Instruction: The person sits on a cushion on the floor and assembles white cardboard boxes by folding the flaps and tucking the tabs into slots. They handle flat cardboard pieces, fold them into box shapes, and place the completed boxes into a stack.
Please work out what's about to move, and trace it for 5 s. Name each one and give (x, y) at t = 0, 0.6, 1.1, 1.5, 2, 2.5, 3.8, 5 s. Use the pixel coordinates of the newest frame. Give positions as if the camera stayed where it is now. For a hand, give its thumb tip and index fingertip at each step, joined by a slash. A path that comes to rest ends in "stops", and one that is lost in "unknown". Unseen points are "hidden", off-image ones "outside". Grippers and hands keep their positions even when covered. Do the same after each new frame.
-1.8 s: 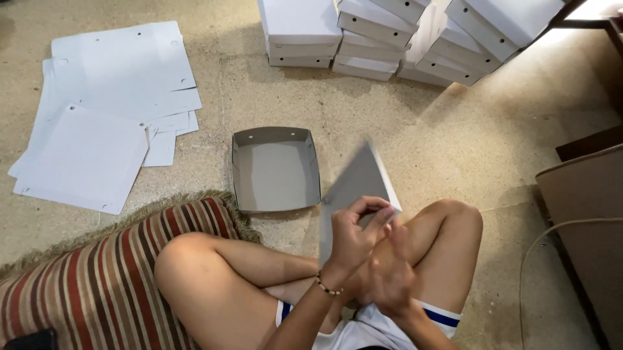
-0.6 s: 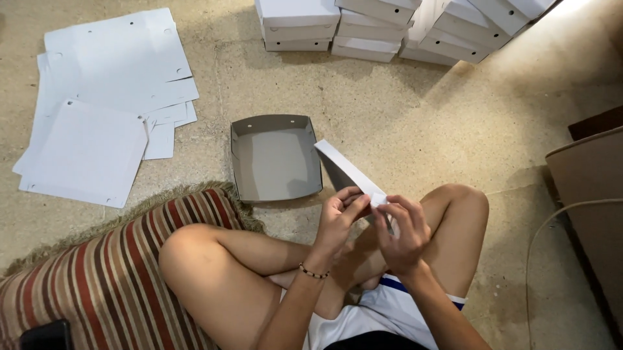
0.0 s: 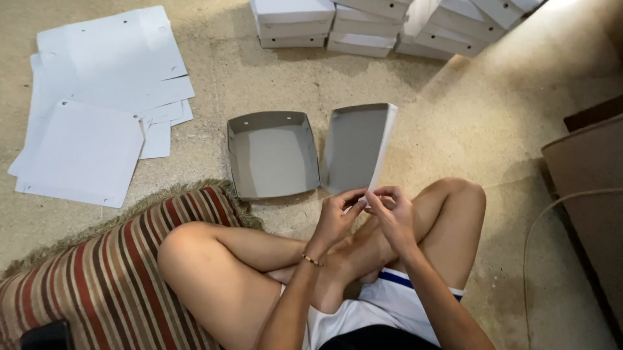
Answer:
white cardboard box lid: (358, 149) (371, 163) (355, 145) (345, 145) (348, 144) (344, 142) (269, 146) (261, 149)
left hand: (366, 200)/(369, 188) (366, 198)/(361, 200) (360, 197)/(358, 196) (359, 199)/(358, 196) (359, 197)/(357, 194) (355, 199)/(354, 186) (247, 184)/(242, 176) (229, 179)/(223, 182)
right hand: (368, 193)/(375, 194) (380, 195)/(378, 198) (367, 203)/(375, 194) (366, 203)/(373, 192) (363, 203)/(369, 193) (361, 201)/(363, 194) (326, 162)/(331, 159) (302, 158)/(315, 149)

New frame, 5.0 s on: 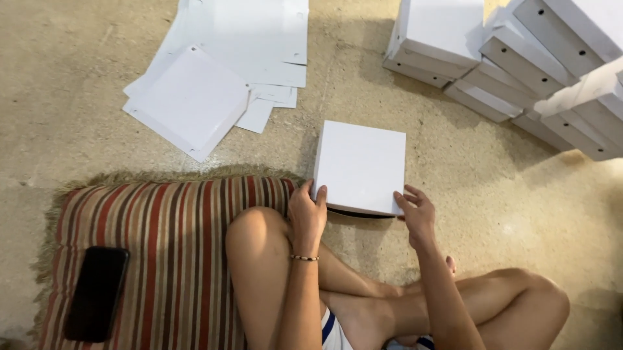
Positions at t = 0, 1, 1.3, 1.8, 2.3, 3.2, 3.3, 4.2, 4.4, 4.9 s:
white cardboard box lid: (360, 167) (364, 166) (366, 166) (364, 166) (394, 214) (380, 224) (379, 224) (383, 228) (383, 229) (388, 227)
left hand: (323, 185)/(311, 183) (336, 211)/(316, 173) (336, 210)/(319, 174) (329, 191)/(317, 184) (372, 209)/(341, 194) (366, 172)/(365, 174) (367, 171)/(365, 173) (376, 171)/(369, 175) stops
right hand: (395, 193)/(407, 188) (397, 204)/(401, 203) (399, 207)/(403, 204) (396, 203)/(401, 202) (431, 246)/(444, 235) (429, 194)/(430, 192) (427, 195)/(427, 194) (435, 201)/(429, 199) (433, 200)/(426, 200) (440, 198)/(440, 197)

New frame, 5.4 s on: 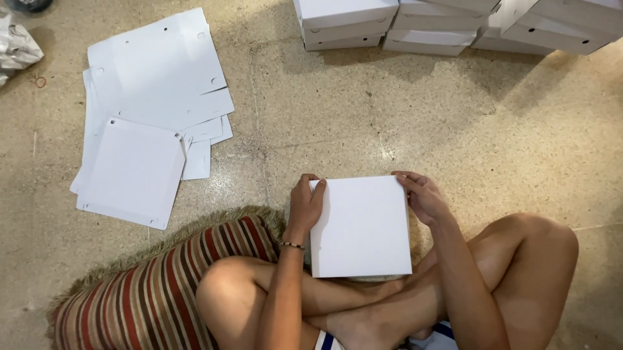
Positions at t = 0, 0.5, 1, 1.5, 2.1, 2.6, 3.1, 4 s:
white cardboard box lid: (360, 227) (360, 226) (359, 227) (356, 218) (361, 181) outside outside outside
folded cardboard box base: hidden hidden hidden hidden hidden (349, 16) (326, 17) (326, 17)
large die-cut cardboard box blank: (158, 67) (158, 67) (158, 67) (158, 67) (158, 67) (158, 67) (158, 67) (189, 87)
left hand: (321, 180)/(320, 184) (321, 178)/(321, 185) (322, 177)/(323, 186) (309, 174)/(312, 181) (268, 177)/(276, 165) (308, 182)/(287, 166) (293, 183)/(274, 168) (298, 186)/(279, 170)
right hand: (398, 176)/(393, 175) (404, 174)/(394, 175) (398, 175)/(390, 181) (396, 227)/(402, 209) (399, 200)/(418, 179) outside/(392, 2) (379, 74)/(380, 77) (232, 149)/(218, 135)

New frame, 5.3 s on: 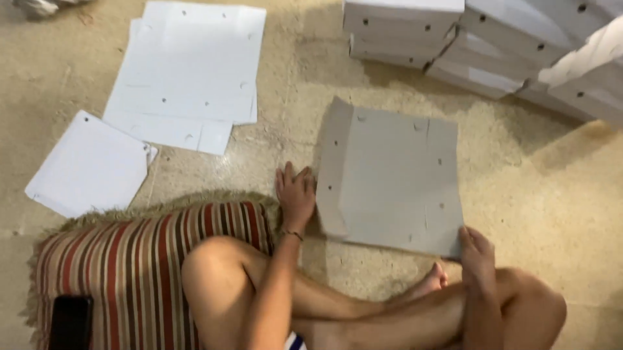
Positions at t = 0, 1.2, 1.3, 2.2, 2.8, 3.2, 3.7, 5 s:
large die-cut cardboard box blank: (391, 180) (396, 159) (398, 160) (396, 162) (385, 154) (367, 155) (371, 159) (382, 192)
left hand: (312, 179)/(306, 166) (369, 243)/(370, 235) (372, 235)/(373, 234) (371, 238)/(382, 230) (375, 216)/(370, 211) (375, 215)/(373, 215) (377, 216)/(376, 216) (380, 265)/(376, 258)
right hand: (463, 228)/(455, 233) (411, 229)/(415, 225) (405, 222)/(403, 221) (418, 218)/(415, 212) (386, 223)/(395, 207) (381, 226)/(391, 206) (378, 227)/(391, 209) (431, 214)/(450, 223)

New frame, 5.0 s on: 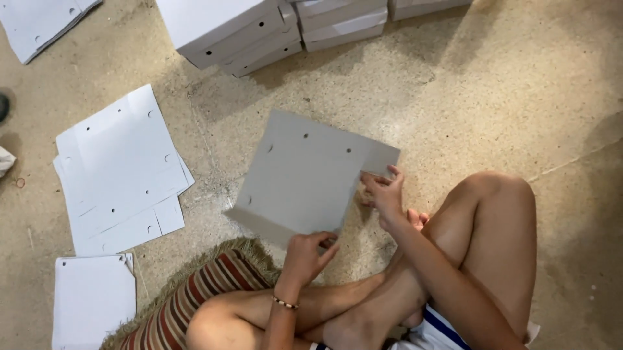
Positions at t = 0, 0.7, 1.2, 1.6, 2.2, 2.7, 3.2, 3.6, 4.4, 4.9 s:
large die-cut cardboard box blank: (310, 180) (305, 210) (303, 203) (298, 215) (296, 216) (301, 194) (325, 193) (288, 179) (292, 178) (289, 185)
left hand: (341, 243)/(338, 238) (380, 142)/(370, 141) (341, 153)/(341, 136) (343, 192)/(338, 178) (348, 196)/(347, 178) (363, 186)/(365, 166) (391, 192)/(397, 184) (318, 236)/(324, 235) (306, 228)/(322, 223) (330, 224)/(329, 221)
right hand: (362, 173)/(391, 167) (358, 189)/(364, 181) (364, 182)/(369, 173) (352, 182)/(358, 170) (348, 183)/(354, 172) (369, 181)/(369, 172) (380, 182)/(371, 184) (364, 188)/(364, 195) (361, 178)/(366, 176) (351, 191)/(349, 197)

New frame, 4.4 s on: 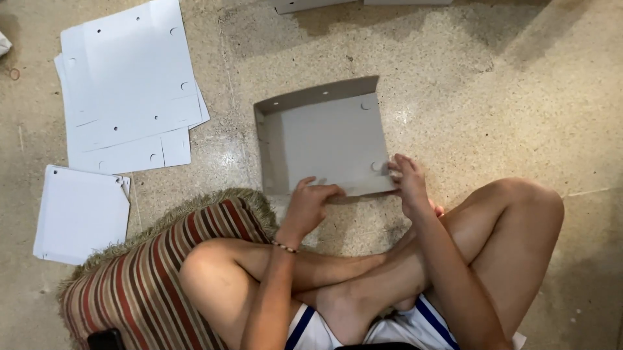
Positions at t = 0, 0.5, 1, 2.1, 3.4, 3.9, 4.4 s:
large die-cut cardboard box blank: (321, 141) (318, 147) (309, 152) (296, 153) (336, 180) (326, 183) (323, 196)
left hand: (325, 196)/(343, 195) (355, 198)/(353, 195) (348, 193)/(349, 163) (355, 194)/(348, 166) (381, 216)/(401, 183) (386, 221)/(391, 201) (365, 176)/(354, 165)
right hand: (394, 159)/(396, 158) (379, 170)/(374, 176) (355, 184)/(360, 169) (355, 186)/(356, 171) (400, 155)/(402, 149) (379, 165)/(383, 163) (365, 185)/(373, 181)

